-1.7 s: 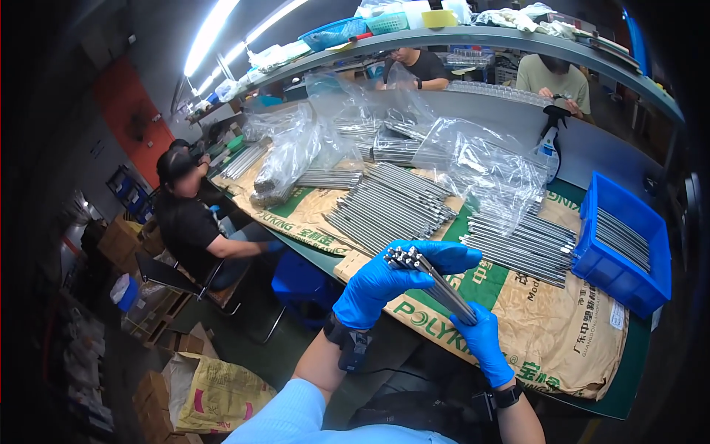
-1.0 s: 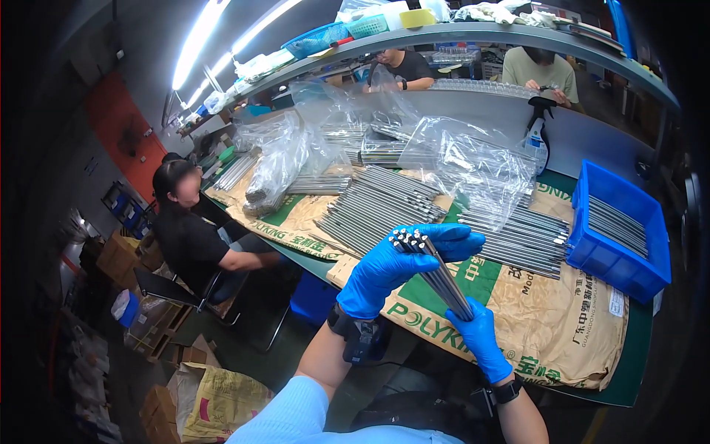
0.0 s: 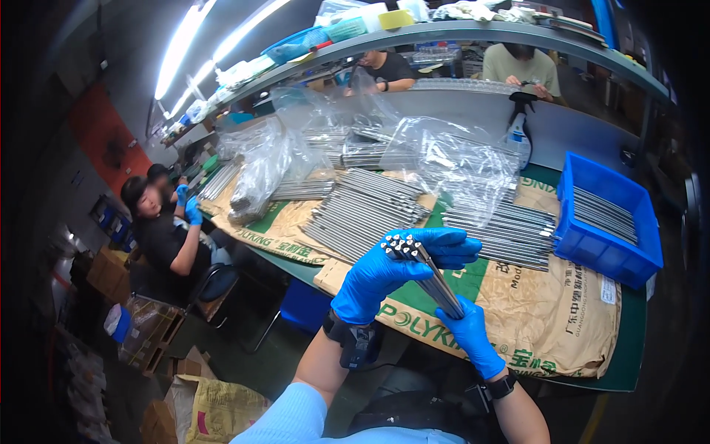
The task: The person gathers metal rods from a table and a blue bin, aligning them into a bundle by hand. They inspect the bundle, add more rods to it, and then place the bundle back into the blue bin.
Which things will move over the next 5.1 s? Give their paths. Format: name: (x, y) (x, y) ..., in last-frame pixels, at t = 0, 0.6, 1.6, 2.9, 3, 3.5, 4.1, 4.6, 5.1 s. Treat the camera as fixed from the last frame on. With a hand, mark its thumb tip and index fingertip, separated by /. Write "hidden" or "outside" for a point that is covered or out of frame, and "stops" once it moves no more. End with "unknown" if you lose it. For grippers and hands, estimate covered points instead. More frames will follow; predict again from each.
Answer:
bundle of metal rods: (433, 282) (448, 267) (495, 336) (603, 209) (593, 213) hidden hidden hidden hidden
bundle of metal rods: hidden hidden hidden hidden hidden (497, 251) (482, 258) (482, 261) (431, 280)
left hand: (429, 271)/(457, 231) (457, 189)/(467, 189) (482, 265)/(490, 275) (448, 264)/(451, 257) (464, 273)/(466, 256) (482, 261)/(484, 243) (479, 282)/(479, 270) (487, 306)/(487, 288) (407, 241)/(415, 241)
right hand: (438, 312)/(443, 304) (439, 324)/(444, 324) (486, 384)/(485, 377) (600, 199)/(595, 195) (580, 207)/(575, 198) (521, 267)/(525, 238) (516, 271)/(522, 255) (516, 279)/(519, 269) (478, 284)/(479, 277)

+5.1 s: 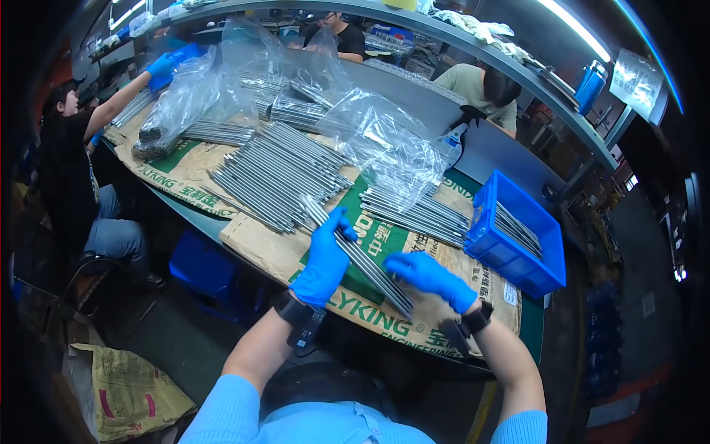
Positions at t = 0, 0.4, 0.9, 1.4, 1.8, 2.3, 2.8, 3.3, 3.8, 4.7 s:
bundle of metal rods: (357, 255) (339, 216) (345, 219) (333, 223) (349, 223) (353, 213) (353, 210) (332, 208) (342, 220) (326, 237)
few metal rods: hidden hidden (402, 231) (407, 182) (381, 207) (381, 216) (377, 202) (375, 191) (451, 218) hidden
left hand: (340, 211)/(348, 213) (361, 196)/(366, 188) (362, 203)/(367, 190) (351, 203)/(357, 193) (371, 207)/(375, 194) (370, 198)/(374, 191) (371, 191)/(378, 187) (347, 183)/(353, 172) (360, 199)/(360, 194) (350, 217)/(347, 210)
right hand: (401, 268)/(401, 261) (424, 232)/(426, 228) (425, 236)/(426, 235) (418, 219)/(417, 208) (382, 231)/(379, 219) (381, 244)/(379, 232) (364, 235)/(362, 222) (361, 218)/(361, 207) (427, 232)/(431, 212) (417, 241)/(425, 231)

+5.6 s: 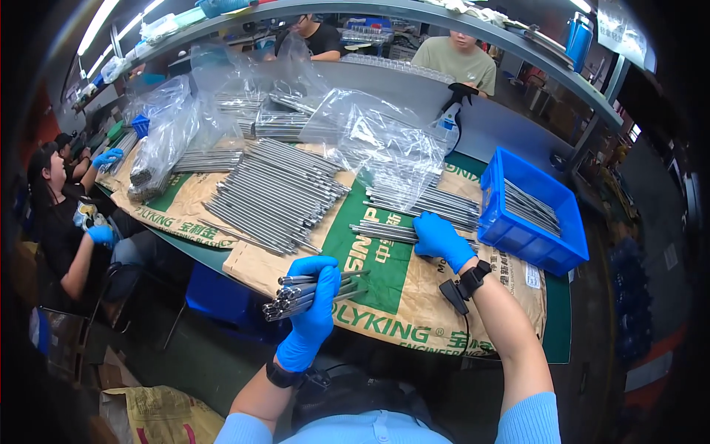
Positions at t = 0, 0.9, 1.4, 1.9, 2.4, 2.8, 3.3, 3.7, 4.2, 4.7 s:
bundle of metal rods: (316, 293) (337, 222) (354, 239) (362, 237) (407, 250) (389, 258) (393, 317) (404, 339) (395, 341) (389, 344)
handful of metal rods: (399, 233) (365, 211) hidden hidden hidden hidden hidden hidden hidden hidden
left hand: (328, 267)/(327, 265) (349, 204)/(347, 183) (377, 244)/(378, 205) (389, 238)/(387, 213) (433, 266)/(438, 236) (414, 290)/(417, 263) (398, 288)/(402, 290) (422, 353)/(431, 357) (406, 354)/(413, 356) (392, 361)/(402, 362)
right hand: (418, 243)/(419, 231) (347, 229)/(347, 211) (352, 270)/(338, 238) (351, 275)/(342, 242) (376, 283)/(378, 250) (366, 307)/(367, 293) (396, 360)/(389, 360) (410, 378)/(406, 382) (393, 384)/(382, 389) (394, 385)/(375, 388)

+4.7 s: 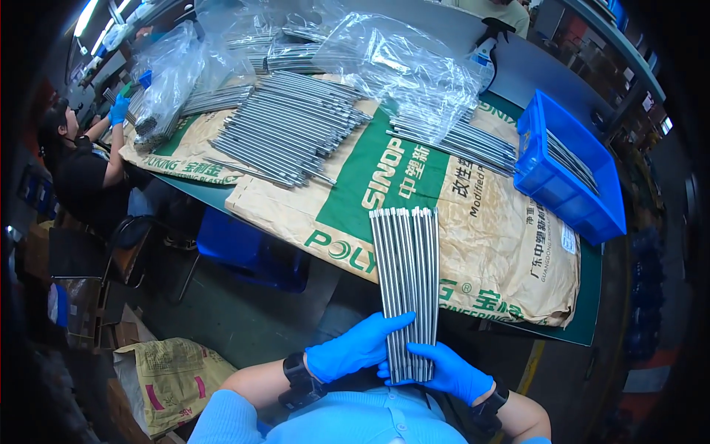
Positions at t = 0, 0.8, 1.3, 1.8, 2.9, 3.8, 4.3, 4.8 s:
bundle of metal rods: (407, 293) (402, 293) (405, 289) (406, 288) (394, 293) stops
right hand: (409, 343)/(387, 344) (411, 358)/(395, 347) (406, 358)/(395, 341) (405, 357)/(394, 342) (410, 359)/(402, 352) (411, 369)/(402, 350) (408, 370)/(401, 357) (400, 367)/(388, 350)

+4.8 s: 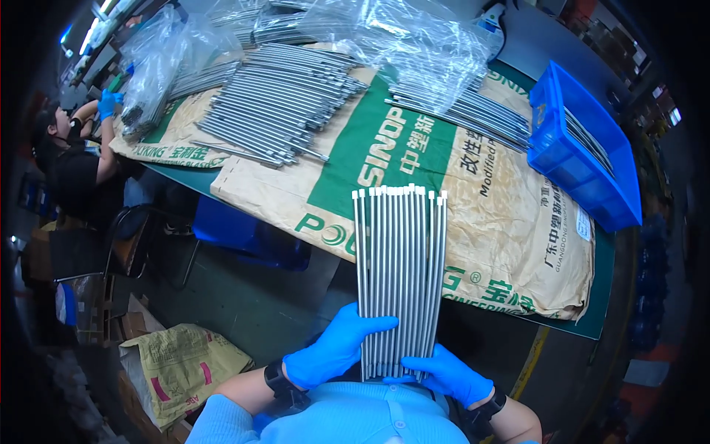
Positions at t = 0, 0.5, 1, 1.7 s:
left hand: (393, 320)/(396, 305) (389, 321)/(396, 307) (380, 321)/(392, 310) (382, 311)/(398, 309)
right hand: (403, 362)/(392, 342) (407, 362)/(396, 342) (408, 363)/(396, 347) (421, 357)/(412, 347)

